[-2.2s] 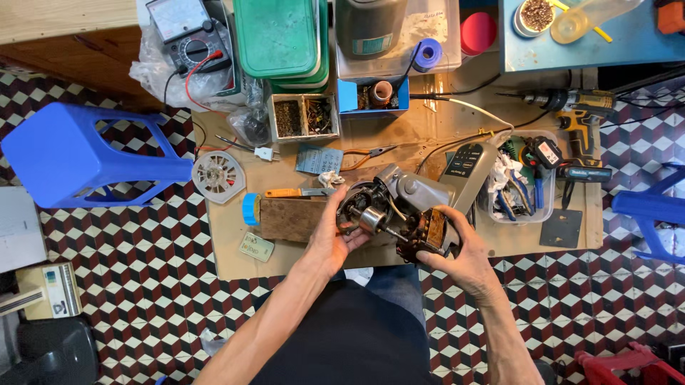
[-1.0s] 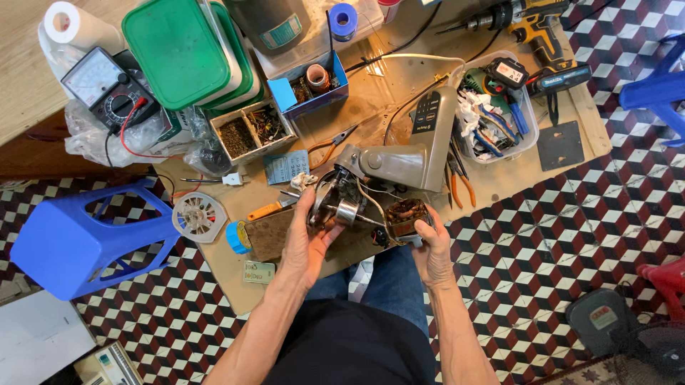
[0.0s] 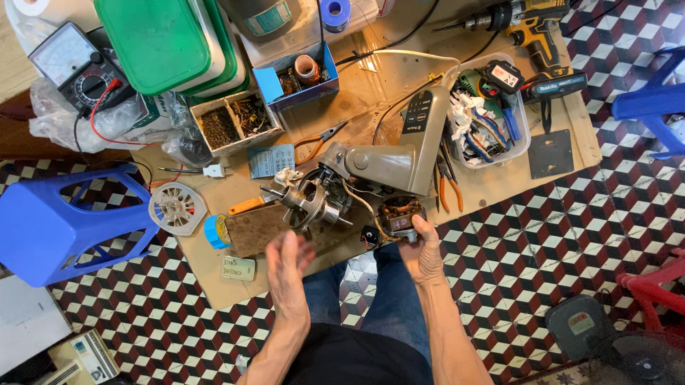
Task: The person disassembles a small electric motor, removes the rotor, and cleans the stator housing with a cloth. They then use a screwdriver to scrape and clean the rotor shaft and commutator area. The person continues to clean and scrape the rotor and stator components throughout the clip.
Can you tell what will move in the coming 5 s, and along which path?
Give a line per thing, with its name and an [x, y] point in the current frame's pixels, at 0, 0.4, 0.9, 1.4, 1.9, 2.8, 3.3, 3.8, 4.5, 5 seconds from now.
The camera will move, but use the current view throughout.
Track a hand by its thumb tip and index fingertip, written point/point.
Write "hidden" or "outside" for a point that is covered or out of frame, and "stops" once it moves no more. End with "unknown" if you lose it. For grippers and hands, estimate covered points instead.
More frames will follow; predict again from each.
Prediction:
copper-wound motor stator: [402, 217] [397, 219] [388, 217] [384, 215] [392, 199] [405, 169] [408, 176] [410, 174] [408, 174] [398, 175]
gray fan stand with control panel: [405, 157] [405, 157] [405, 157] [405, 157] [403, 148] [390, 121] stops
left hand: [291, 240]/[293, 234] [348, 228]/[370, 239] [351, 214]/[365, 207] [351, 202]/[361, 196] [359, 187]/[364, 181] [383, 189]/[394, 182] [400, 188]/[392, 176] [403, 188]/[398, 178] [398, 185]/[395, 180] [390, 192]/[378, 181]
right hand: [416, 212]/[404, 201] [413, 219]/[400, 207] [405, 214]/[392, 201] [400, 206]/[386, 197] [407, 193]/[392, 181] [420, 173]/[403, 148] [429, 192]/[415, 160] [422, 176]/[416, 159] [413, 172]/[417, 156] [407, 175]/[413, 151]

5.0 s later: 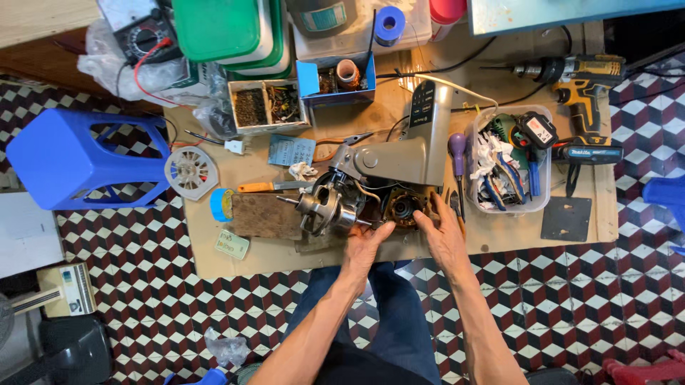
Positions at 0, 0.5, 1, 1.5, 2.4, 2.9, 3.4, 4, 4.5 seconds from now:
steel rotor with shaft: [345, 214] [339, 215] [335, 217] [339, 219] [354, 226] [364, 237] [439, 275] [511, 155] [501, 155]
round metal motor end housing: [319, 209] [312, 208] [314, 206] [311, 205] [318, 211] [314, 210] [315, 207] [313, 196] [307, 198]
left hand: [393, 222]/[385, 206] [278, 225]/[281, 207] [316, 230]/[313, 204] [316, 220]/[318, 206] [312, 222]/[314, 210] [311, 224]/[313, 210] [314, 223]/[315, 209] [315, 206]/[310, 191] [312, 208]/[308, 193]
right hand: [415, 209]/[428, 187] [342, 239]/[354, 215] [321, 240]/[336, 203] [329, 237]/[339, 205] [339, 246]/[354, 215] [347, 256]/[363, 227] [425, 282]/[445, 260] [487, 139]/[523, 146] [479, 140]/[516, 145]

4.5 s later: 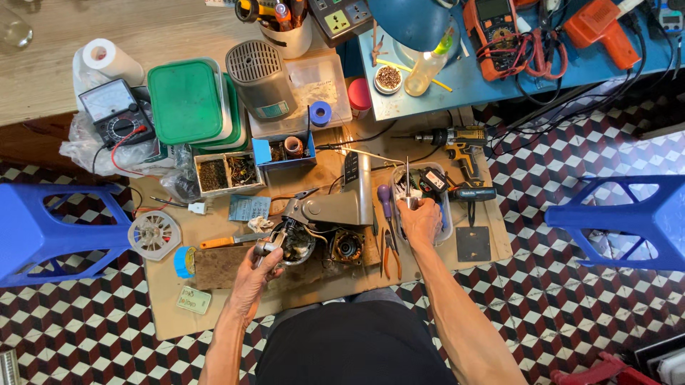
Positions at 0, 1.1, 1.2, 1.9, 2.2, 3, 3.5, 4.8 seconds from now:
gray fan stand with control panel: [345, 202] [350, 193] [348, 193] [344, 194] [343, 194] [341, 194] [339, 193] [332, 194]
left hand: [277, 253]/[272, 243] [277, 251]/[277, 243] [278, 251]/[278, 242] [279, 257]/[271, 242] [281, 258]/[271, 241] [289, 255]/[266, 226] [286, 253]/[270, 229] [270, 252]/[278, 238]
right hand: [394, 194]/[420, 195] [299, 232]/[300, 195] [296, 229]/[294, 193] [294, 226]/[289, 193] [290, 226]/[294, 193] [288, 234]/[287, 194] [289, 229]/[289, 194] [272, 215]/[288, 201]

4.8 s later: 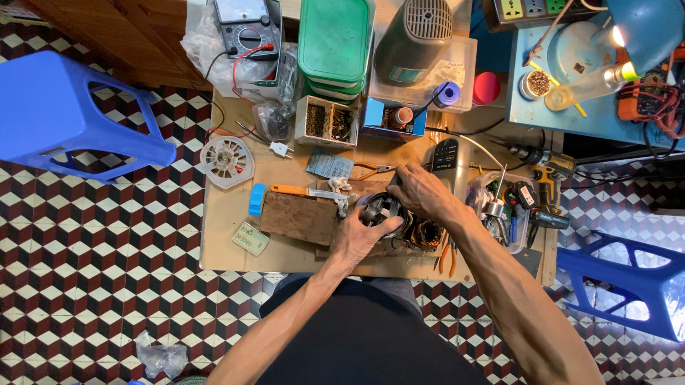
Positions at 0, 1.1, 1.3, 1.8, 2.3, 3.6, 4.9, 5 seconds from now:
round metal motor end housing: [378, 213] [383, 220] [382, 245] [352, 223] [348, 222] [332, 211] [331, 213] [337, 215]
gray fan stand with control panel: [444, 184] [443, 182] [468, 177] [465, 183] [467, 184] [457, 187] stops
left hand: [399, 225]/[385, 211] [401, 237]/[372, 204] [399, 256]/[383, 251] [364, 237]/[355, 231] [359, 236]/[350, 225] [346, 229]/[324, 203] [308, 199]/[334, 199] [318, 202]/[341, 201]
right hand: [387, 187]/[401, 177] [387, 190]/[392, 170] [412, 173]/[420, 161] [408, 175]/[418, 164] [406, 169]/[418, 161] [439, 170]/[447, 159] [358, 217]/[361, 208] [357, 216]/[357, 209]

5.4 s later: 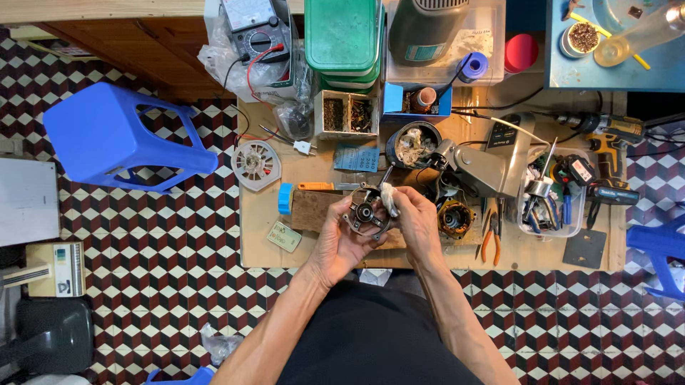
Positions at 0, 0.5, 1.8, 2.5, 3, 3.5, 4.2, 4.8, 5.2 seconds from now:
round metal motor end housing: [367, 213] [370, 208] [350, 220] [351, 231] [362, 239] [376, 243] [371, 234] [372, 221] [363, 236]
small white cleaning cloth: [389, 198] [388, 206] [368, 209] [380, 205] [398, 219] [412, 216] [410, 206] [408, 205] [415, 200]
left hand: [347, 198]/[370, 197] [345, 196]/[369, 195] [323, 204]/[351, 205] [327, 218]/[359, 210] [334, 210]/[381, 225] [358, 218]/[387, 229] [384, 268]/[372, 188] [363, 254]/[398, 207] [353, 226]/[370, 213]
right hand: [397, 190]/[386, 191] [396, 218]/[391, 201] [384, 206]/[375, 196] [394, 212]/[387, 196] [412, 225]/[400, 203] [416, 223]/[406, 214] [422, 217]/[416, 204] [408, 208]/[404, 201] [432, 201]/[420, 194]

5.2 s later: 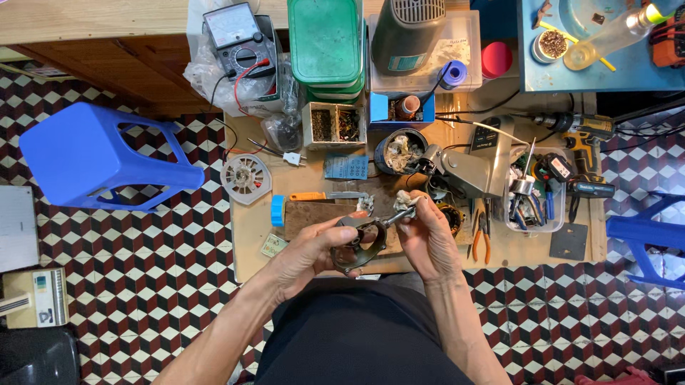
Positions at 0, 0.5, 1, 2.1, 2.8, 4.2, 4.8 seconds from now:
round metal motor end housing: [359, 242] [367, 236] [367, 218] [371, 223] [388, 206] [434, 185] [501, 171]
small white cleaning cloth: [406, 203] [413, 200] [389, 196] [390, 181] [416, 183] [406, 174] [471, 154]
left hand: [349, 232]/[364, 218] [345, 209]/[378, 224] [367, 230]/[366, 201] [386, 253]/[361, 176] [411, 234]/[374, 164] [406, 197]/[402, 170] [471, 166]/[465, 145]
right hand: [422, 203]/[410, 197] [434, 199]/[423, 197] [389, 212]/[390, 199] [406, 196]/[398, 186] [422, 216]/[425, 179] [444, 206]/[431, 206] [516, 191]/[502, 196]

